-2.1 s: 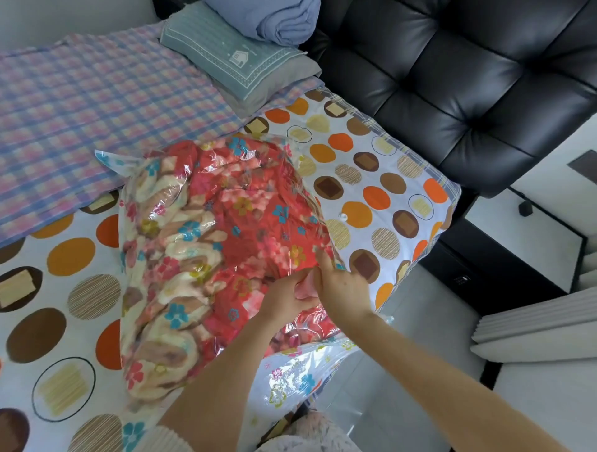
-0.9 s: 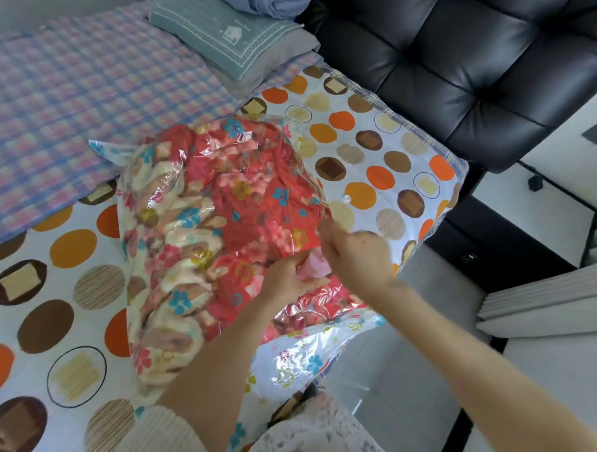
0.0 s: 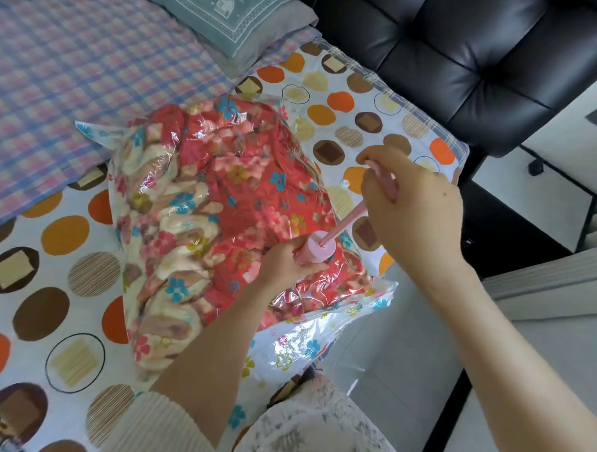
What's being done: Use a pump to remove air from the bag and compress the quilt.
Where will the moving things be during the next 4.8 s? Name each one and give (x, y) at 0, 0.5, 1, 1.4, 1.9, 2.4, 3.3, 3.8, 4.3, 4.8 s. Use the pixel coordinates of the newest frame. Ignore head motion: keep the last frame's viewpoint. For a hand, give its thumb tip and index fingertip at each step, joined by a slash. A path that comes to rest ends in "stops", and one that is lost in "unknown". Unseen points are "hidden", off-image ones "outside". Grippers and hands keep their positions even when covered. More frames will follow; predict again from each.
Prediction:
pink hand pump: (319, 248) (311, 249) (312, 250) (316, 246) (320, 247) (307, 253) (313, 244) (316, 245) (298, 256) (304, 248)
left hand: (326, 268)/(317, 239) (320, 269)/(312, 244) (322, 267)/(315, 241) (321, 267)/(311, 242) (328, 268)/(316, 243) (318, 268)/(311, 250) (322, 263)/(313, 239) (323, 265)/(314, 238) (313, 270)/(305, 246) (314, 265)/(304, 243)
right hand: (374, 170)/(363, 163) (337, 211)/(331, 204) (335, 221)/(331, 219) (338, 211)/(333, 211) (380, 181)/(369, 175) (328, 222)/(321, 211) (329, 208)/(329, 195) (368, 175)/(357, 169) (322, 228)/(316, 225) (321, 219)/(316, 217)

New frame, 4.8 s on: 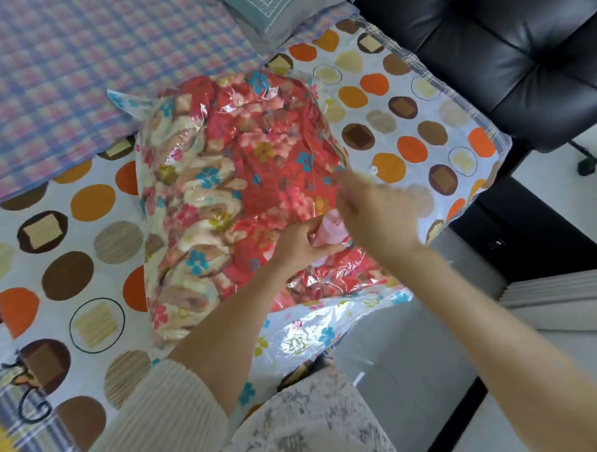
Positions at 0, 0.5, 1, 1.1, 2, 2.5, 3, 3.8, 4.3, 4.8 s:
pink hand pump: (331, 229) (329, 242) (328, 235) (331, 235) (337, 223) (325, 238) (337, 228) (344, 227) (335, 232) (334, 234)
left hand: (339, 249)/(329, 226) (317, 254)/(303, 215) (281, 247)/(251, 217) (285, 246)/(257, 220) (337, 250)/(330, 222) (333, 253)/(327, 231) (335, 249)/(328, 228) (337, 252)/(331, 228) (333, 251)/(329, 232) (334, 255)/(327, 240)
right hand: (354, 198)/(348, 195) (347, 211)/(343, 208) (348, 205)/(341, 199) (351, 205)/(344, 197) (387, 138)/(374, 139) (348, 209)/(343, 204) (363, 163)/(361, 149) (395, 154)/(388, 151) (369, 197)/(358, 192) (362, 202)/(356, 200)

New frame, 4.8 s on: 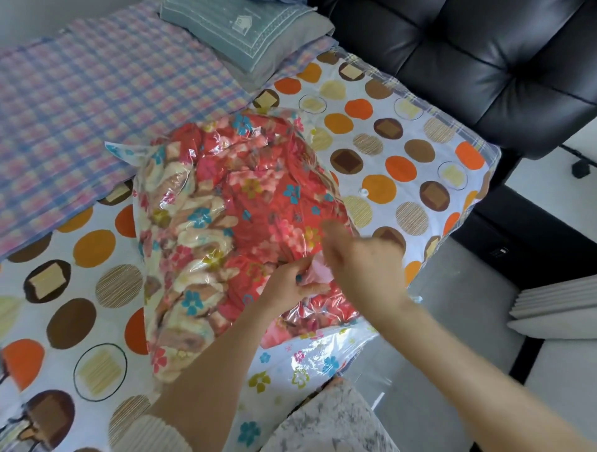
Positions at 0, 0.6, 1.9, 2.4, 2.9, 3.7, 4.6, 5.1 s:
pink hand pump: (319, 270) (318, 271) (327, 268) (320, 268) (328, 257) (318, 271) (329, 258) (329, 263)
left hand: (324, 288)/(317, 273) (328, 288)/(321, 266) (329, 290)/(321, 263) (328, 286)/(319, 261) (328, 282)/(319, 256) (326, 288)/(319, 268) (327, 284)/(319, 260) (327, 287)/(320, 262)
right hand: (339, 243)/(333, 241) (337, 246)/(332, 236) (364, 213)/(353, 204) (332, 244)/(338, 232) (370, 165)/(358, 161) (334, 242)/(330, 234) (367, 186)/(358, 187) (359, 223)/(350, 213)

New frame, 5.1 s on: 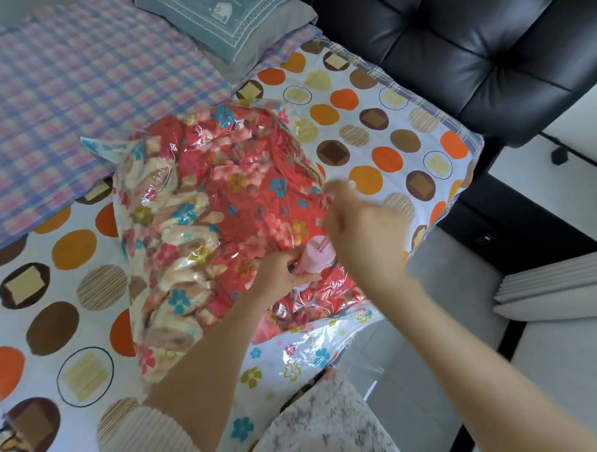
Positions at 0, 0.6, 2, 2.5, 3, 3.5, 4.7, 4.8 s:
pink hand pump: (316, 254) (318, 252) (316, 257) (316, 257) (312, 262) (321, 249) (376, 171) (375, 169)
left hand: (316, 279)/(308, 255) (316, 278)/(307, 252) (315, 281)/(308, 256) (315, 279)/(306, 263) (321, 287)/(309, 263) (328, 277)/(312, 263) (319, 141)/(318, 142) (315, 143)/(316, 144)
right hand: (344, 212)/(334, 203) (350, 182)/(343, 180) (337, 204)/(335, 200) (341, 208)/(334, 203) (302, 260)/(327, 252) (352, 272)/(323, 210) (368, 154)/(371, 137) (357, 160)/(359, 146)

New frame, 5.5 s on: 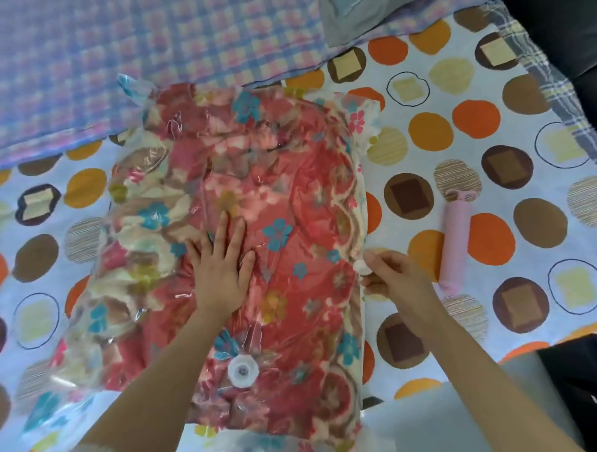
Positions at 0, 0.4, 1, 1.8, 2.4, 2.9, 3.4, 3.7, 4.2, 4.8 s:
small white valve cap: (362, 267) (230, 357) (226, 377) (225, 376) (239, 372) (241, 363) (235, 370) (231, 375) (232, 375) (240, 367)
left hand: (251, 248)/(242, 218) (205, 323)/(217, 292) (197, 344)/(209, 316) stops
right hand: (363, 253)/(362, 265) (233, 353)/(239, 342) (232, 381)/(233, 368) (210, 366)/(251, 387) (245, 378)/(244, 369) (243, 365)/(246, 365) (230, 365)/(242, 365) (224, 369)/(242, 345) (229, 380)/(242, 387) (237, 372)/(256, 378)

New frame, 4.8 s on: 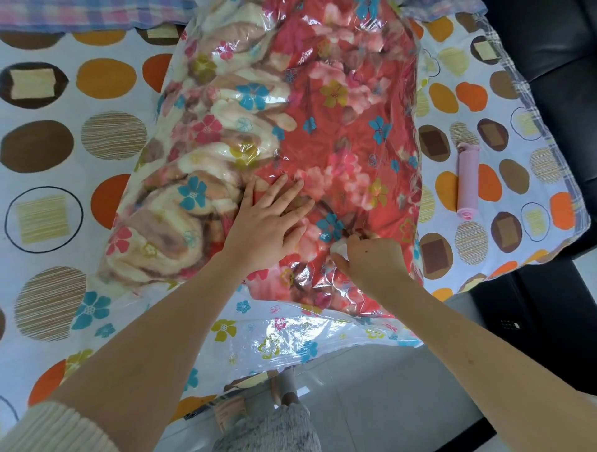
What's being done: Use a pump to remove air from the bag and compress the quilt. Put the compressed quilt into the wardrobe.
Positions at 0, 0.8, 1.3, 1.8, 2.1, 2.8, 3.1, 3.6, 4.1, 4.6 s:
left hand: (304, 224)/(307, 202) outside unknown
right hand: (333, 259)/(358, 259) outside unknown

